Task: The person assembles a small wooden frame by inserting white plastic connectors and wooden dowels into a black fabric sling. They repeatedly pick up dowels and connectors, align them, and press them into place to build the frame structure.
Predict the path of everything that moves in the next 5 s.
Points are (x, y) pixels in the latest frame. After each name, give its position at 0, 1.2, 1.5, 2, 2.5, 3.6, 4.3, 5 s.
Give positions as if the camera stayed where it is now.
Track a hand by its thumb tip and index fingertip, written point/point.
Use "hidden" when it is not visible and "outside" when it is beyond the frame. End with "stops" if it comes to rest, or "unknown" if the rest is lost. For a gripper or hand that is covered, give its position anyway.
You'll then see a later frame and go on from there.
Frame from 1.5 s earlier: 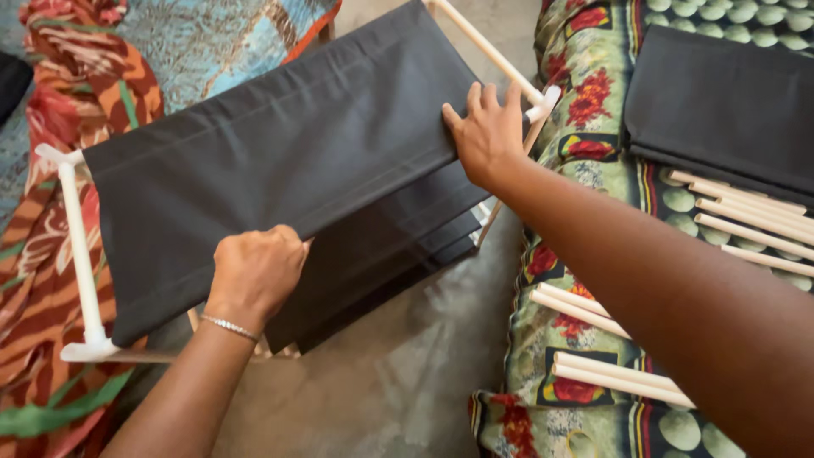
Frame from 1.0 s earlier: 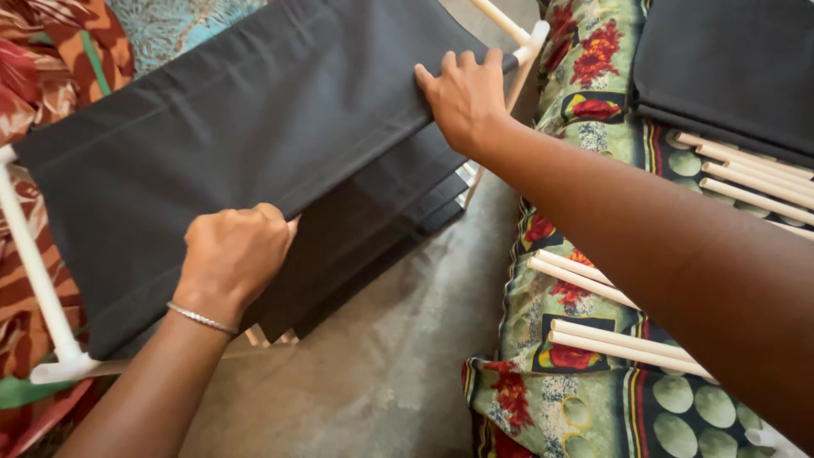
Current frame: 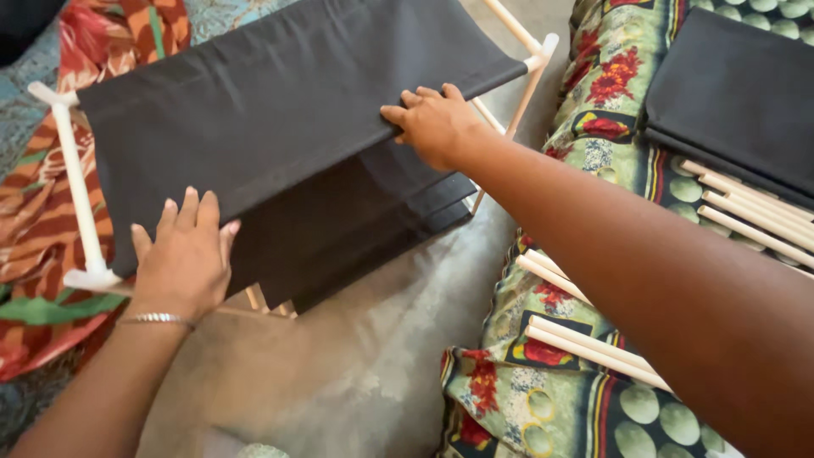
black fabric shelf rack: (299, 140) (310, 136) (308, 137) (298, 141) (289, 154) (314, 172) stops
bunch of white plastic connectors: outside outside outside outside outside outside (726, 424) (658, 240)
left hand: (235, 225)/(208, 192) (206, 248)/(198, 203) (184, 246)/(199, 197) (192, 226)/(197, 193) (217, 261)/(214, 194) outside/(691, 403) outside/(688, 379) (655, 249)/(626, 189)
right hand: (401, 141)/(384, 110) (397, 149)/(386, 114) (406, 159)/(388, 117) (487, 178)/(463, 122) (593, 230)/(564, 189) outside/(737, 403) outside/(705, 398) (686, 247)/(679, 217)

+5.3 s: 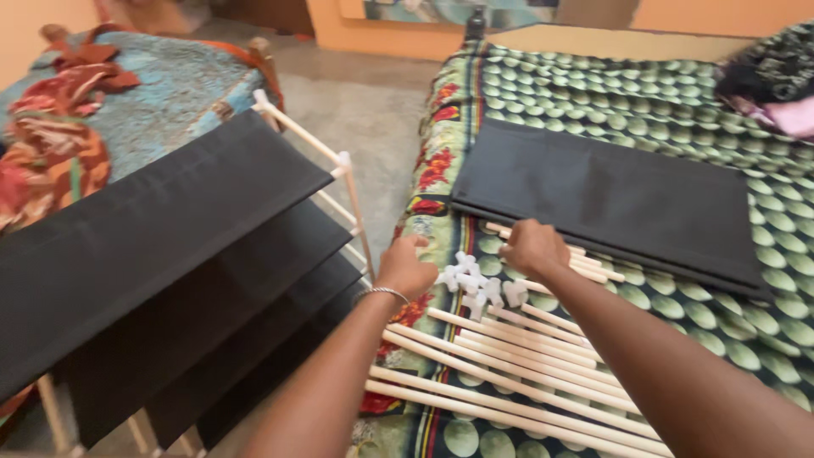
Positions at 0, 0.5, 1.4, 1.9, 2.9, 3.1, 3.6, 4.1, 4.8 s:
black fabric shelf rack: (172, 280) (172, 280) (207, 273) (182, 276) (94, 287) stops
white plastic connector: hidden hidden (159, 271) (59, 363) hidden hidden hidden hidden hidden
left hand: (428, 268)/(425, 242) (228, 272)/(219, 248) (41, 372)/(40, 374) outside/(2, 438) (273, 277)/(261, 264) (337, 270)/(329, 258) (392, 237)/(388, 230) (383, 238)/(377, 231) (231, 218)/(220, 190)
right hand: (506, 253)/(511, 246) (390, 204)/(394, 201) (157, 289)/(161, 285) (43, 358)/(78, 367) (414, 275)/(416, 265) (461, 281)/(464, 272) (521, 234)/(514, 240) (546, 304)/(541, 281) (190, 190)/(209, 192)

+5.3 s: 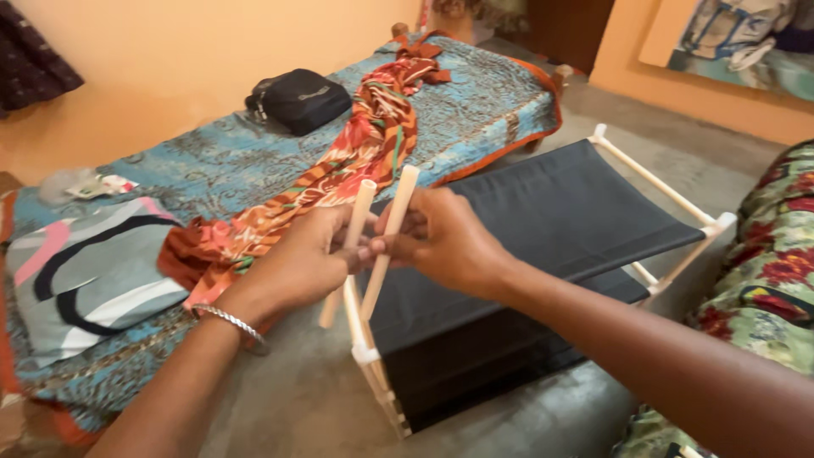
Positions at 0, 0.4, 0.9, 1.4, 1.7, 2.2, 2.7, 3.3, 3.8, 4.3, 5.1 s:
black fabric shelf rack: (521, 267) (521, 267) (521, 267) (491, 275) (492, 269) (512, 269) (510, 265) (517, 261) (521, 275) (543, 296) (558, 286)
short cream dowel: (390, 242) (334, 302) (327, 319) (302, 315) (294, 310) (312, 301) outside stops
short cream dowel: (347, 252) (307, 265) (316, 230) (300, 288) (282, 301) (259, 295) (230, 330) (330, 338) (356, 387) (407, 230) (383, 234)
left hand: (368, 255)/(384, 237) (355, 229)/(355, 238) (368, 255)/(362, 251) (319, 297)/(318, 290) (295, 303)/(292, 295) (304, 282)/(294, 284) (266, 275)/(265, 282) (360, 309)/(348, 276) (414, 374)/(397, 346) (402, 264)/(415, 248) (364, 291)/(352, 281)
right hand: (380, 243)/(376, 229) (349, 295)/(360, 283) (352, 307)/(361, 294) (343, 329)/(329, 303) (338, 349)/(329, 331) (321, 326)/(325, 320) (460, 337)/(434, 316) (456, 332)/(440, 317) (530, 363)/(490, 351) (401, 235)/(397, 231) (396, 227)/(391, 208)

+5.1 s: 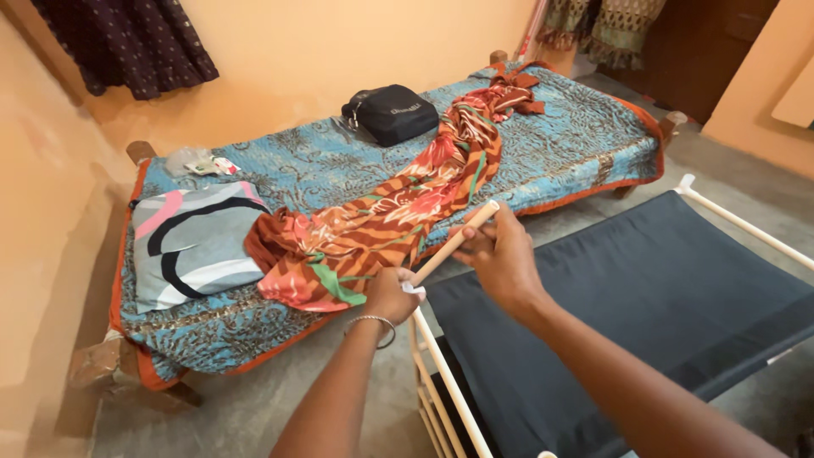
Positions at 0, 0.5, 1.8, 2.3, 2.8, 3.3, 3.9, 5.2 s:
black fabric shelf rack: (623, 331) (609, 329) (579, 315) (595, 332) (586, 328) (603, 336) (587, 335) (529, 313)
short cream dowel: (454, 244) (430, 244) (396, 233) (386, 263) (389, 267) (389, 273) (446, 197) (446, 197)
left hand: (424, 294)/(414, 283) (421, 295)/(417, 285) (400, 268)/(407, 261) (436, 312)/(427, 297) (436, 308)/(427, 297) (438, 314)/(430, 310) (468, 392)/(457, 387) (589, 266)/(568, 260)
right hand: (472, 239)/(471, 221) (443, 236)/(448, 223) (403, 241)/(413, 197) (405, 244)/(399, 237) (429, 254)/(436, 250) (403, 253)/(412, 251) (542, 346)/(531, 318) (552, 349)/(543, 335)

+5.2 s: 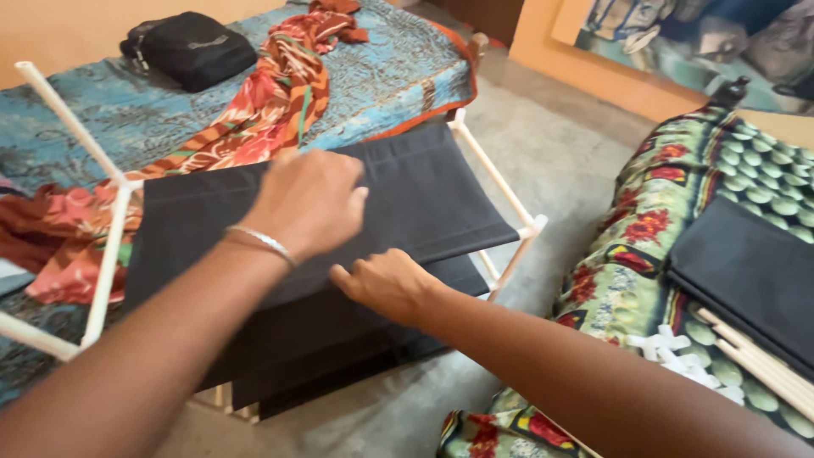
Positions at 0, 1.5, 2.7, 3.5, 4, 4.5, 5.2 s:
black fabric shelf rack: (324, 254) (387, 248) (301, 276) (310, 275) (308, 274) (317, 275) (296, 265)
short cream dowel: hidden (777, 403) (553, 164) (605, 183) (606, 185) (598, 211) (573, 234)
short cream dowel: hidden hidden (537, 135) (594, 160) (599, 164) (588, 190) (524, 212)
left hand: (362, 194)/(345, 192) (589, 213)/(590, 195) (547, 204)/(536, 158) (577, 220)/(585, 174) (581, 225)/(586, 180) (577, 248)/(573, 215) (510, 258)/(520, 229)
right hand: (363, 283)/(353, 272) (744, 384)/(753, 376) (532, 155)/(552, 150) (585, 176)/(586, 173) (587, 179)/(587, 177) (584, 217)/(589, 198) (612, 202)/(574, 196)

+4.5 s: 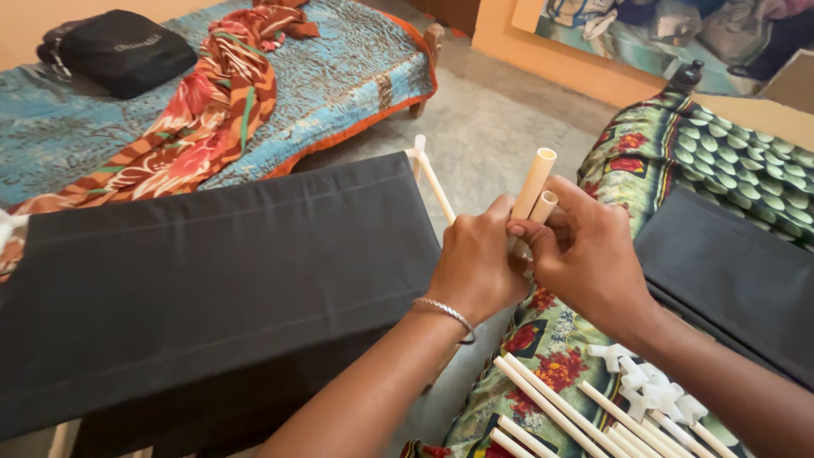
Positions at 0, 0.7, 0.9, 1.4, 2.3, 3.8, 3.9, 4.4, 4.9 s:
black fabric shelf rack: (223, 312) (212, 295) (212, 295) (209, 304) (140, 320) (194, 290) (198, 287) (170, 310) (146, 370)
short cream dowel: (539, 219) (514, 245) stops
short cream dowel: (530, 193) (469, 218) (421, 177) (386, 182) (371, 89) (373, 113) (376, 114) (371, 134) (370, 114)
left hand: (523, 257)/(517, 222) (456, 268)/(465, 236) (421, 229)/(421, 207) (403, 199)/(398, 184) (383, 112)/(381, 109) (374, 150)/(379, 146) (377, 143)/(380, 144) (373, 185)/(365, 176) outside/(321, 315)
right hand: (526, 224)/(531, 203) (555, 206)/(518, 200) (502, 220)/(498, 211) (461, 261)/(443, 229) (372, 107)/(380, 67) (369, 109)/(348, 65) (372, 115)/(355, 74) (368, 123)/(360, 62) (414, 265)/(421, 274)

